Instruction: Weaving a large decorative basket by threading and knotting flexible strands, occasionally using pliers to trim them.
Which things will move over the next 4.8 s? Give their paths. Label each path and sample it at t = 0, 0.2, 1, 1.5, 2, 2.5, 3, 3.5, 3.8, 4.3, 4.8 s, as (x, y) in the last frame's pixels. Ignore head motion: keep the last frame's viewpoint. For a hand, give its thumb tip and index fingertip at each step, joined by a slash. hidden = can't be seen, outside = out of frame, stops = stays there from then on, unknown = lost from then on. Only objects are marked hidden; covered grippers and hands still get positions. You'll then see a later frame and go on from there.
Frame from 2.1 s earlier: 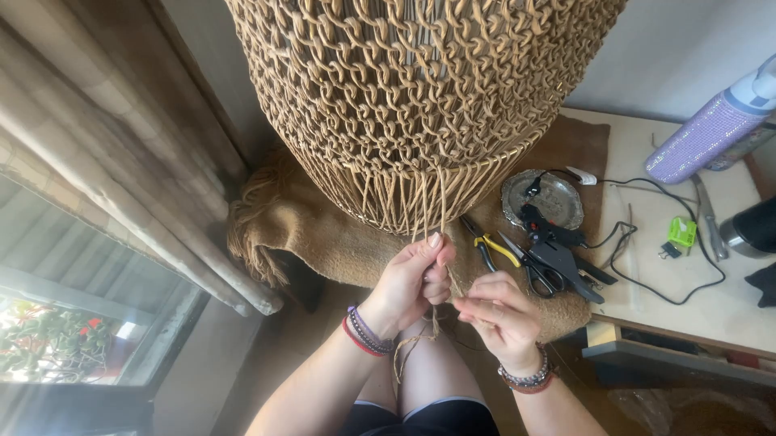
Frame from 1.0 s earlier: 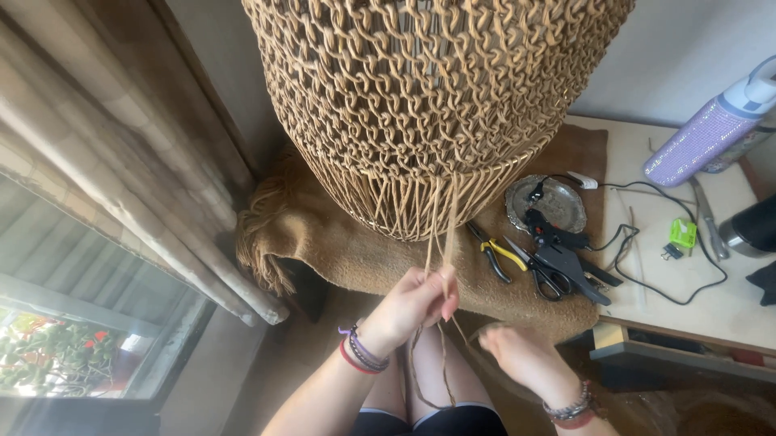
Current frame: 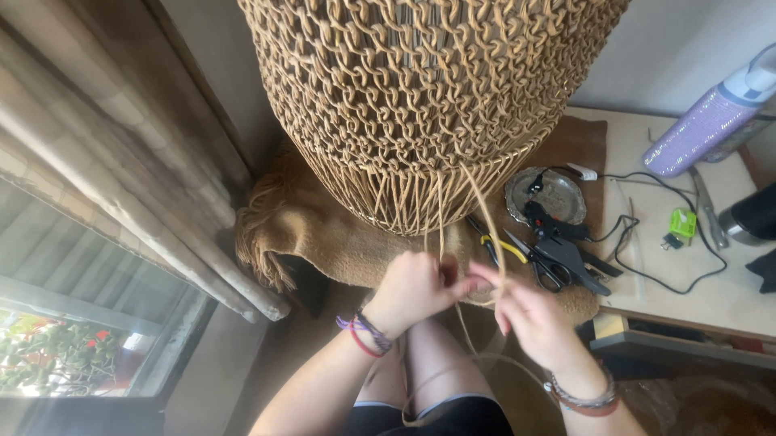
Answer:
large woven basket: (427, 97) (427, 97) (427, 97) (427, 97) (427, 97) (431, 77) (432, 73) (437, 75) (433, 72) stops
long tan weaving strand: (500, 281) (466, 293) (487, 284) (508, 243) (515, 206) (493, 221) (569, 220) (510, 187) (509, 186) (493, 180) (537, 175)
left hand: (480, 281)/(446, 291) (462, 258)/(481, 293) (467, 277)/(445, 276) (465, 272)/(448, 273) (439, 271)/(430, 273) (442, 276)/(432, 279) (421, 283)/(401, 292) (427, 287)/(412, 296) (420, 286)/(404, 294) (411, 279)/(396, 287) (410, 275)/(393, 284)
right hand: (499, 297)/(475, 271) (485, 335)/(498, 349) (504, 294)/(478, 310) (509, 248)/(468, 227) (503, 208)/(495, 209) (525, 198)/(516, 195) (590, 230)/(597, 228) (472, 197)/(484, 173) (511, 193)/(499, 175) (473, 176)/(470, 162) (563, 174)/(524, 186)

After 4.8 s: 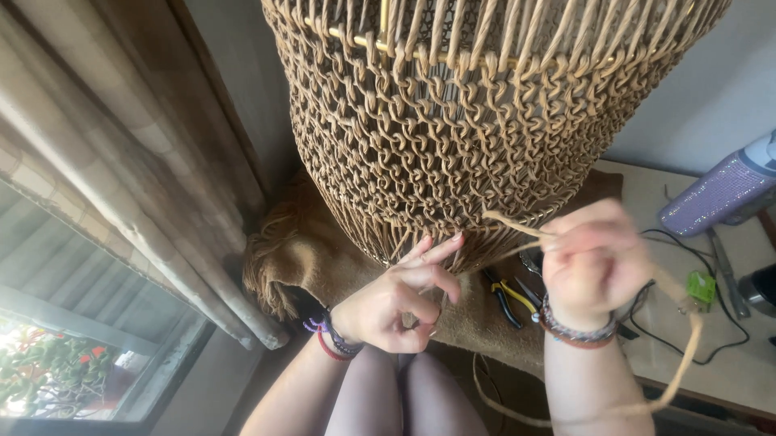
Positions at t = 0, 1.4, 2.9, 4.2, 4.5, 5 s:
large woven basket: (466, 126) (461, 127) (453, 120) (465, 142) (457, 148) (459, 152)
long tan weaving strand: (570, 242) (626, 231) (533, 185) (486, 307) (483, 285) (471, 327)
left hand: (429, 327)/(410, 334) (458, 255)/(486, 242) (460, 234)/(477, 239) (423, 242)/(410, 208) (422, 238)/(404, 209) (428, 246)/(393, 223)
right hand: (598, 246)/(555, 251) (682, 231)/(658, 225) (504, 186)/(486, 226) (484, 305)/(468, 321) (486, 284)/(467, 303) (456, 329)/(459, 342)

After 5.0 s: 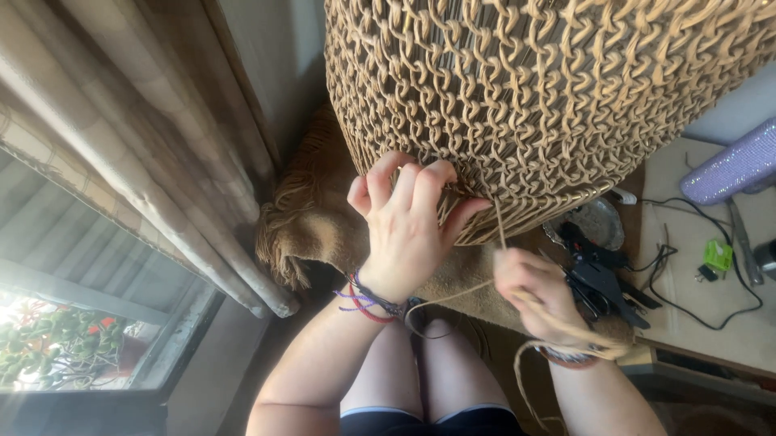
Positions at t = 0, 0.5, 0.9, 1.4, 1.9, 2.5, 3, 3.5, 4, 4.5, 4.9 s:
large woven basket: (509, 99) (529, 112) stops
long tan weaving strand: (519, 288) (486, 275) (476, 291) (471, 284) (469, 304) (494, 283) (485, 299) (490, 272) (470, 259) (470, 258) (464, 245)
left hand: (484, 203)/(447, 177) (501, 254)/(514, 250) (481, 249)/(500, 261) (476, 292)/(466, 289) (462, 310)/(456, 341) (500, 275)/(523, 257) (493, 217)/(487, 266) (501, 279)/(502, 291) (476, 277)/(462, 292) (476, 279)/(462, 288) (469, 256)/(469, 260)
right hand: (506, 290)/(503, 303) (474, 301)/(471, 309) (524, 355)/(508, 348) (515, 286)/(494, 275) (470, 305)/(450, 313) (475, 302)/(489, 298) (607, 294)/(578, 282) (537, 232)/(524, 228) (488, 255)/(486, 248) (473, 239)/(466, 251) (483, 220)/(483, 225)

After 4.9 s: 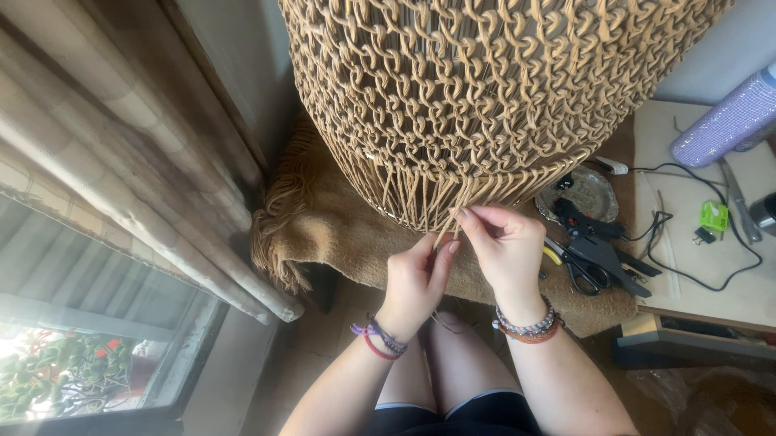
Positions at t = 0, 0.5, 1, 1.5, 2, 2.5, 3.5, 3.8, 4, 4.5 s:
long tan weaving strand: (444, 235) (440, 228) (446, 226) (446, 223) (441, 220) (446, 215) stops
yellow and black pliers: (550, 253) (550, 253) (526, 244) (581, 276) (486, 253) (473, 234) (581, 195) (571, 198) (564, 203) (508, 189)
left hand: (451, 245)/(452, 250) (450, 226)/(458, 224) (452, 227)/(458, 224) (453, 227)/(458, 219) (449, 222)/(451, 215) (451, 222)/(453, 215) (453, 221)/(459, 217) (450, 220)/(459, 219) (456, 223)/(463, 218) (457, 223)/(461, 215)
right hand: (459, 208)/(460, 213) (521, 227)/(531, 234) (524, 262)/(541, 251) (592, 312)/(595, 275) (560, 291)/(570, 275) (571, 270)/(571, 260) (598, 250)/(572, 242) (597, 268)/(583, 218) (568, 273)/(574, 217) (584, 256)/(571, 214)

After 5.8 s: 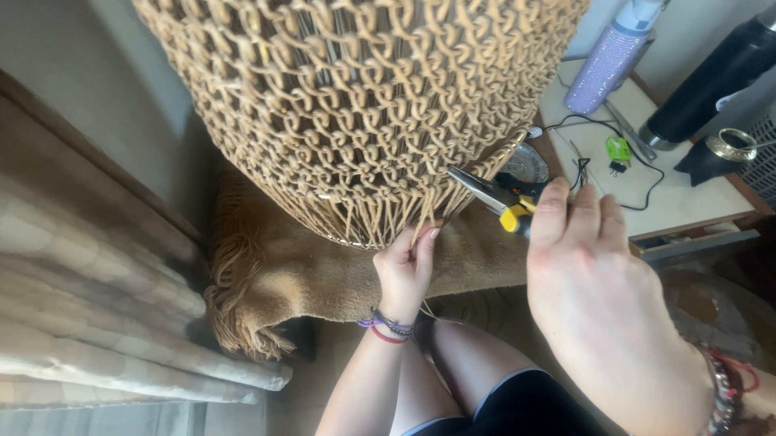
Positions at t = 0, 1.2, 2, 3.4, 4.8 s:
long tan weaving strand: (421, 228) (426, 229) (430, 231) (423, 238) (425, 255)
yellow and black pliers: (514, 214) (505, 194) (503, 199) (526, 264) (492, 225)
left hand: (432, 232)/(434, 223) (437, 235)/(439, 228) (443, 237)/(446, 229) (450, 241)/(449, 238) (431, 260)/(450, 268)
right hand: (564, 234)/(567, 183) (567, 216)/(526, 155) (565, 227)/(521, 153) (561, 301)/(510, 312) (489, 242)/(504, 226)

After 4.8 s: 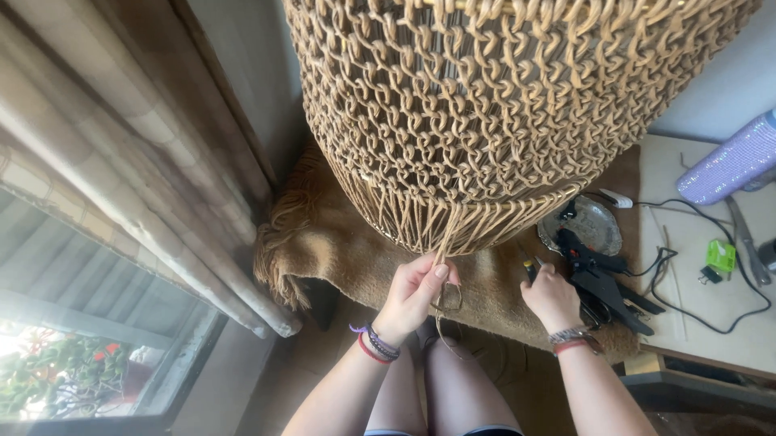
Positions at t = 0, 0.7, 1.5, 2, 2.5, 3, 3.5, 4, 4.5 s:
long tan weaving strand: (441, 260) (442, 245) (440, 246) (442, 242) (442, 238) (447, 238) (449, 237) (448, 232) (491, 273)
yellow and black pliers: (531, 271) (529, 271) (529, 271) (527, 283) (559, 293) (509, 251) (507, 242) (520, 244) (542, 307)
left hand: (444, 266)/(459, 281) (447, 263)/(452, 274) (458, 253)/(462, 248) (459, 247)/(463, 244) (459, 244)/(462, 244) (460, 244)/(464, 239) (461, 246)/(467, 245) (449, 246)/(465, 244) (469, 280)/(493, 278)
right hand: (521, 285)/(544, 277) (453, 236)/(448, 225) (535, 248)/(542, 255) (533, 304)/(542, 306) (575, 339)/(568, 291) (557, 293)/(562, 276) (557, 295)/(555, 283) (559, 282)/(557, 264) (558, 323)/(546, 295)

